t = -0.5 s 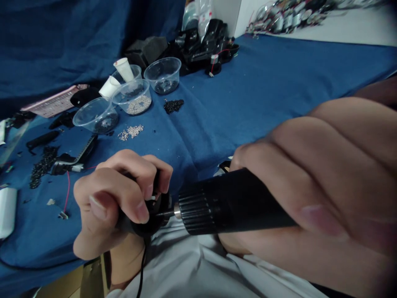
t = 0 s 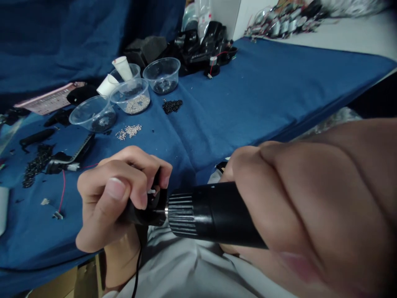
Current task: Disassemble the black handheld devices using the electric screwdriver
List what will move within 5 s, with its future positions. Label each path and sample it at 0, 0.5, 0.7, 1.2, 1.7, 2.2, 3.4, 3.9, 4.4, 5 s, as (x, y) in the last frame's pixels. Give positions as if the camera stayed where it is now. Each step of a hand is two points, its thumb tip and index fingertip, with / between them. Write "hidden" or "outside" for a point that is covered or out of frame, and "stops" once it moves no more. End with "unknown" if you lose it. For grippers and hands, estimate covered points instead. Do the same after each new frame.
black corded electric screwdriver: hidden hidden (235, 67) (171, 80) hidden hidden hidden hidden hidden hidden
black angled handheld device: (144, 207) (103, 188) (86, 154) (125, 172) (114, 163) (96, 148) (115, 142) (137, 151) (153, 151) (158, 157)
left hand: (126, 174)/(142, 214) (91, 155)/(123, 160) (97, 138)/(92, 131) (147, 170)/(106, 160) unknown

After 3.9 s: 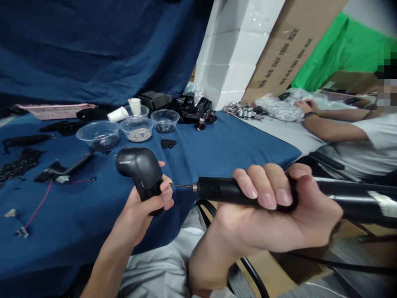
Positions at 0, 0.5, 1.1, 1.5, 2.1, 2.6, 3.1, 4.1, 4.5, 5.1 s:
black corded electric screwdriver: (292, 195) (282, 187) (293, 208) (286, 214) (271, 205) (199, 118) (209, 122) (238, 157) (240, 164) (236, 163)
black angled handheld device: (144, 175) (155, 178) (158, 183) (165, 185) (136, 176) (84, 170) (90, 168) (124, 166) (122, 167) (122, 163)
left hand: (171, 193)/(160, 164) (171, 211)/(174, 178) (171, 224)/(177, 185) (171, 230)/(181, 190) (153, 198)/(156, 175) (109, 183)/(111, 165) (118, 170)/(117, 160) (154, 169)/(148, 161) stops
right hand: (307, 177)/(294, 184) (285, 167)/(284, 174) (300, 184)/(328, 191) unknown

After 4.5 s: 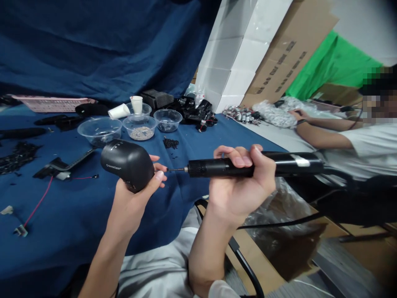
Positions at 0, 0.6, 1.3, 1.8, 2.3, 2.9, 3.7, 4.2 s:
black corded electric screwdriver: (251, 166) (245, 164) (242, 165) (245, 170) (246, 172) (260, 181) (255, 188) (253, 198)
black angled handheld device: (131, 165) (130, 161) (138, 165) (137, 168) (138, 172) (129, 168) (148, 166) (160, 168)
left hand: (166, 170)/(157, 160) (163, 169)/(154, 161) (169, 175)/(161, 167) (169, 175)/(159, 165) (167, 171)/(152, 162) (169, 181)/(146, 162) (173, 196)/(164, 168) (172, 203)/(177, 175)
right hand: (256, 146)/(258, 156) (249, 146)/(251, 154) (248, 145)/(248, 159) (252, 151)/(252, 161) (257, 153)/(253, 163) (268, 164)/(263, 173) (267, 172)/(270, 167) (251, 181)/(273, 193)

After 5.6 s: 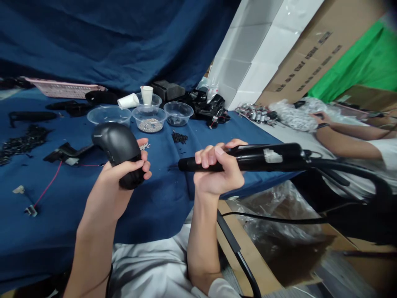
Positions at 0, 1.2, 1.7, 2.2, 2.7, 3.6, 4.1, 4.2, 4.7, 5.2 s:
black corded electric screwdriver: (241, 159) (178, 111) (169, 112) (190, 114) (242, 162) (248, 166) (255, 168) (255, 169) (254, 168) (260, 171)
black angled handheld device: (122, 151) (35, 154) (35, 155) (55, 151) (122, 151) (130, 155) (130, 157) (130, 157) stops
left hand: (146, 161)/(144, 143) (76, 151)/(72, 132) (78, 152)/(74, 133) (93, 148)/(89, 133) (157, 156)/(151, 143) (168, 164)/(159, 149) (167, 167)/(162, 152) (167, 168)/(163, 152) (170, 168)/(166, 155) (171, 169)/(167, 158)
right hand: (215, 150)/(228, 148) (157, 97)/(172, 108) (150, 95)/(165, 108) (171, 90)/(186, 104) (255, 138)/(247, 159) (261, 141)/(252, 163) (267, 145)/(262, 163) (266, 145)/(263, 162) (264, 145)/(262, 160) (274, 146)/(268, 163)

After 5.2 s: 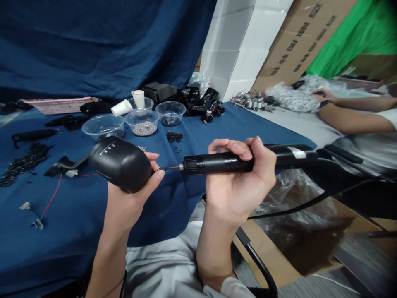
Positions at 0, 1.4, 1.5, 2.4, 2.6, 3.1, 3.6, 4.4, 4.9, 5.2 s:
black corded electric screwdriver: (249, 161) (249, 159) (249, 159) (256, 162) (279, 173) (282, 182) (277, 182) (277, 184) (275, 185) (285, 193)
black angled handheld device: (123, 165) (134, 168) (136, 169) (127, 176) (124, 178) (116, 189) (112, 194) (111, 199) (95, 234) (108, 209)
right hand: (259, 135)/(256, 152) (249, 137)/(254, 153) (249, 138)/(254, 153) (260, 137)/(261, 152) (294, 150)/(283, 163) (281, 155)/(287, 163) (265, 148)/(285, 163) (259, 150)/(281, 172) (274, 155)/(280, 178) unknown

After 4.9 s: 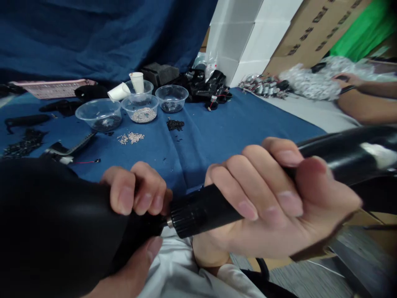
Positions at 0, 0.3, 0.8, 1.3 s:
black corded electric screwdriver: (290, 178) (304, 189) (329, 208) hidden
black angled handheld device: (71, 228) (83, 202) (86, 207) (91, 187)
left hand: (175, 226)/(131, 209) (180, 219)/(124, 178) (170, 215)/(129, 182) (166, 206)/(135, 174)

